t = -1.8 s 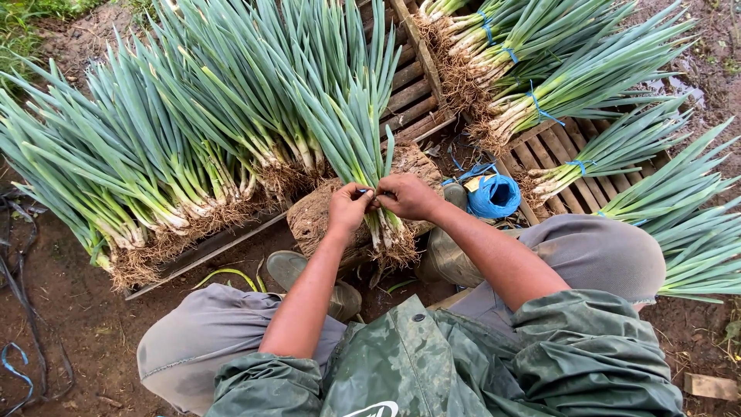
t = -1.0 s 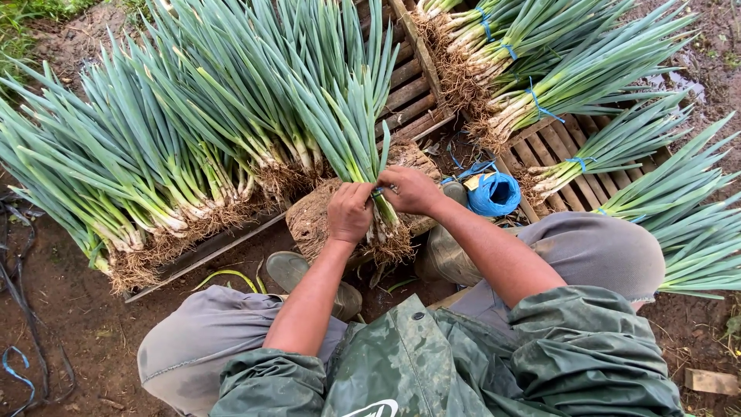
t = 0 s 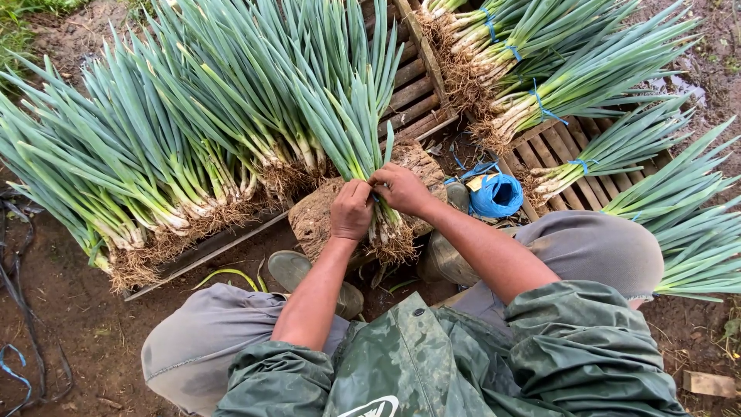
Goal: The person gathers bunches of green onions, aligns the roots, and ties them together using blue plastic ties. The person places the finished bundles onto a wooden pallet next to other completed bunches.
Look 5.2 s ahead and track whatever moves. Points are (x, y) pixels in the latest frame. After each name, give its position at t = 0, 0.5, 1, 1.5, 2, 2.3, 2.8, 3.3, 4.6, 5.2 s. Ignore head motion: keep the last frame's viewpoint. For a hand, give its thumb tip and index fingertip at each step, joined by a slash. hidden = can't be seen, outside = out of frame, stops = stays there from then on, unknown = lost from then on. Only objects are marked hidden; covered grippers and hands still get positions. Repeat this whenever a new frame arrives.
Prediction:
large bundle of green onions: (358, 153) (358, 150) (357, 150) (359, 153) (358, 152) (356, 152) (356, 150) (376, 136) (394, 151) (379, 154)
blue plastic tie: hidden hidden (368, 185) (375, 189) (375, 187) (367, 193) (364, 192) (387, 183) (398, 205) (389, 216)
left hand: (372, 191)/(370, 194) (366, 189)/(368, 186) (361, 189)/(367, 191) (362, 198)/(363, 201) (365, 199)/(362, 197) (353, 192)/(345, 185) (348, 177)/(337, 177) (341, 160)/(348, 160) (380, 173)/(366, 170) (396, 201)/(363, 164)
right hand: (375, 188)/(371, 186) (373, 184)/(365, 183) (371, 190)/(373, 185) (386, 189)/(380, 181) (386, 182)/(384, 178) (389, 190)/(381, 189) (374, 185)/(389, 172) (366, 190)/(387, 171) (400, 191)/(393, 184) (384, 232)/(383, 193)

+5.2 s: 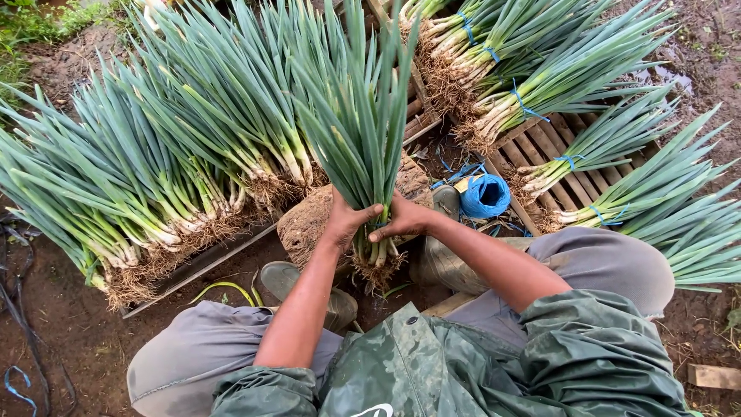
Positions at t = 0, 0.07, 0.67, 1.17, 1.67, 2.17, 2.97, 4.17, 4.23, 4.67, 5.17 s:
large bundle of green onions: (365, 162) (366, 162) (345, 168) (305, 172) (308, 172) (312, 169) (310, 170) (322, 176) (325, 178) (331, 190) (331, 191)
left hand: (383, 208)/(349, 173) (384, 210)/(349, 173) (359, 218)/(323, 176) (299, 222)/(265, 173) (304, 224)/(276, 177) (311, 220)/(280, 174) (305, 222)/(275, 177) (297, 210)/(289, 162) (297, 211)/(294, 165) (301, 213)/(304, 173) (300, 214)/(303, 173)
right hand: (373, 240)/(372, 200) (372, 243)/(371, 202) (438, 136)/(437, 130) (392, 108)/(380, 93) (390, 119)/(392, 115) (396, 113)/(395, 108) (395, 126)/(389, 120) (415, 96)/(409, 85) (410, 101)/(405, 87) (407, 116)/(403, 103) (406, 115)/(404, 113)

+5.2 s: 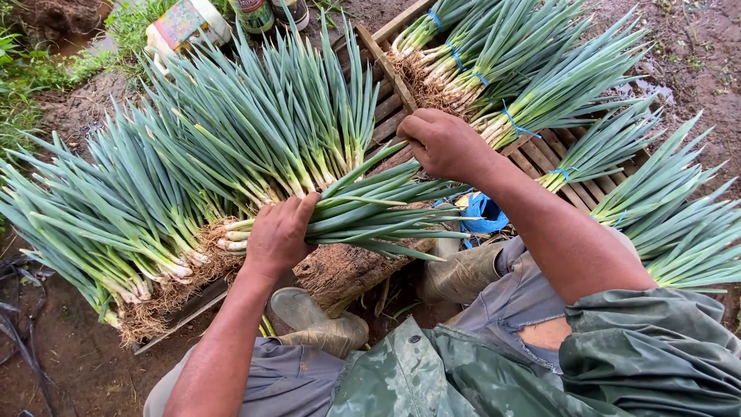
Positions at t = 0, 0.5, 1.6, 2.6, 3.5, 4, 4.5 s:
large bundle of green onions: (338, 214) (340, 213) (328, 206) (326, 200) (349, 168) (392, 164) (414, 149)
blue plastic tie: hidden hidden hidden hidden (360, 233) (419, 223) hidden
left hand: (308, 238)/(311, 199) (311, 239)/(315, 198) (297, 218)/(292, 190) (305, 235)/(294, 187) (361, 214)/(348, 191) (414, 198)/(401, 174) (422, 165)/(404, 154)
right hand: (407, 141)/(406, 139) (408, 139)/(404, 128) (415, 164)/(409, 149) (439, 118)/(435, 102) (382, 203)/(392, 168) (404, 198)/(416, 144) (409, 194)/(438, 129)

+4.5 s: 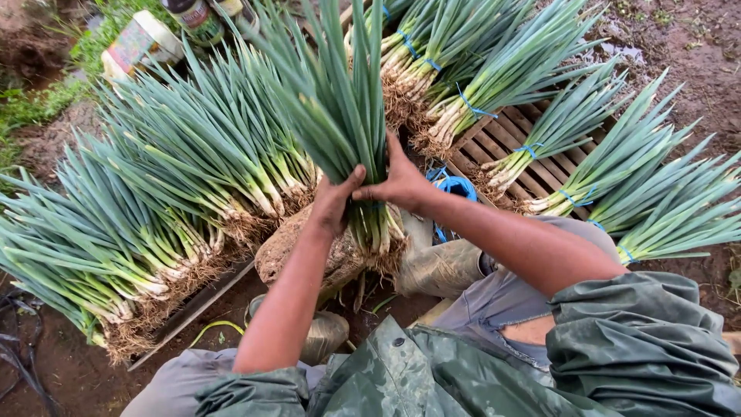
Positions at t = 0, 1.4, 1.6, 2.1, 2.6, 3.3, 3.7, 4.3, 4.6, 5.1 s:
large bundle of green onions: (351, 151) (544, 117) (544, 117) (535, 122) stops
left hand: (364, 165)/(352, 155) (411, 175)/(410, 170) (412, 183)/(410, 178) (374, 186)/(368, 179) (224, 230)/(226, 216) (366, 385)/(376, 373) (341, 299)/(350, 276) (247, 281)/(246, 252) (254, 272)/(254, 242) (260, 258)/(259, 230)
right hand: (351, 196)/(378, 126) (521, 119)/(557, 140) (520, 123)/(558, 145) (509, 136)/(522, 164) (415, 107)/(433, 108) (362, 175)/(369, 175) (423, 168)/(426, 164) (412, 187)/(411, 180) (406, 184)/(405, 178) (393, 175)/(395, 171)

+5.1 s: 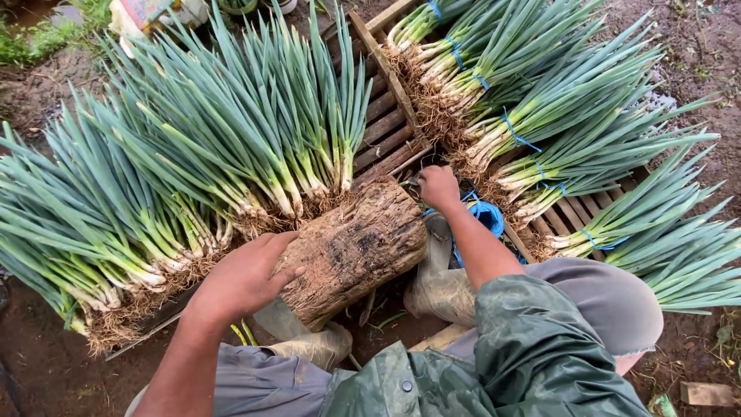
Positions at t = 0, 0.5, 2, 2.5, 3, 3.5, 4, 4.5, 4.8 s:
blue plastic tie: hidden (314, 146) hidden (310, 172) (341, 182) (322, 189) (380, 123) (330, 198) (315, 250)
left hand: (299, 271)/(296, 236) (323, 233)/(306, 180) (305, 211)/(311, 207) (253, 204)/(261, 214) (303, 228)/(276, 176) (294, 218)/(297, 224) (256, 242)/(255, 250) (319, 221)/(309, 186) (316, 219)/(319, 217)
right hand: (418, 182)/(420, 177) (330, 184)/(328, 186) (313, 219)/(310, 211) (374, 134)/(379, 146) (346, 183)/(347, 179) (337, 175)/(339, 181) (403, 123)/(408, 121) (347, 181)/(346, 187) (320, 211)/(323, 204)

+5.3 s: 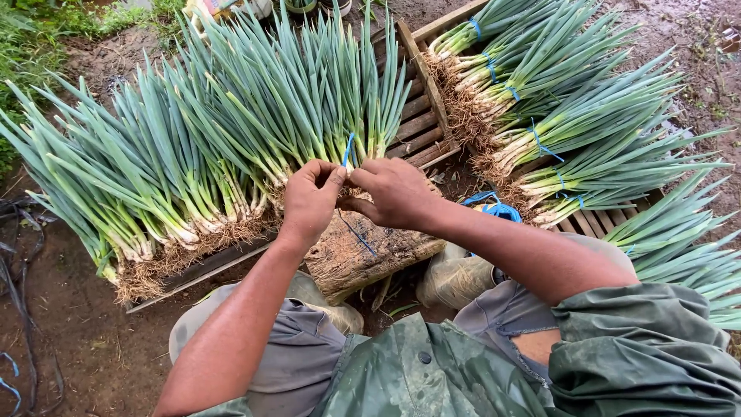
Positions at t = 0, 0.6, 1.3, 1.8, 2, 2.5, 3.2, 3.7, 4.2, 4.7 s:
blue plastic tie: (345, 168) (345, 168) (267, 160) (285, 201) (269, 195) (258, 197) (254, 190) (307, 189) (335, 148) (317, 137)
small bunch of green onions: hidden hidden (335, 125) (335, 125) (335, 125) (335, 125) (319, 114) (310, 114) (247, 151) (229, 155)
left hand: (346, 166)/(347, 172) (330, 172)/(335, 177) (254, 167)/(260, 171) (260, 174)/(263, 159) (253, 190)/(265, 188) (243, 195)/(253, 195) (269, 185)/(259, 188) (340, 190)/(309, 172) (328, 176)/(318, 161) (302, 173)/(297, 146)
right hand: (343, 204)/(352, 187) (381, 147)/(391, 156) (503, 136)/(519, 139) (386, 175)/(377, 160) (338, 194)/(348, 176) (307, 184)/(331, 163) (324, 163)/(329, 155) (327, 218)/(328, 174) (371, 194)/(364, 172) (367, 182)/(362, 176)

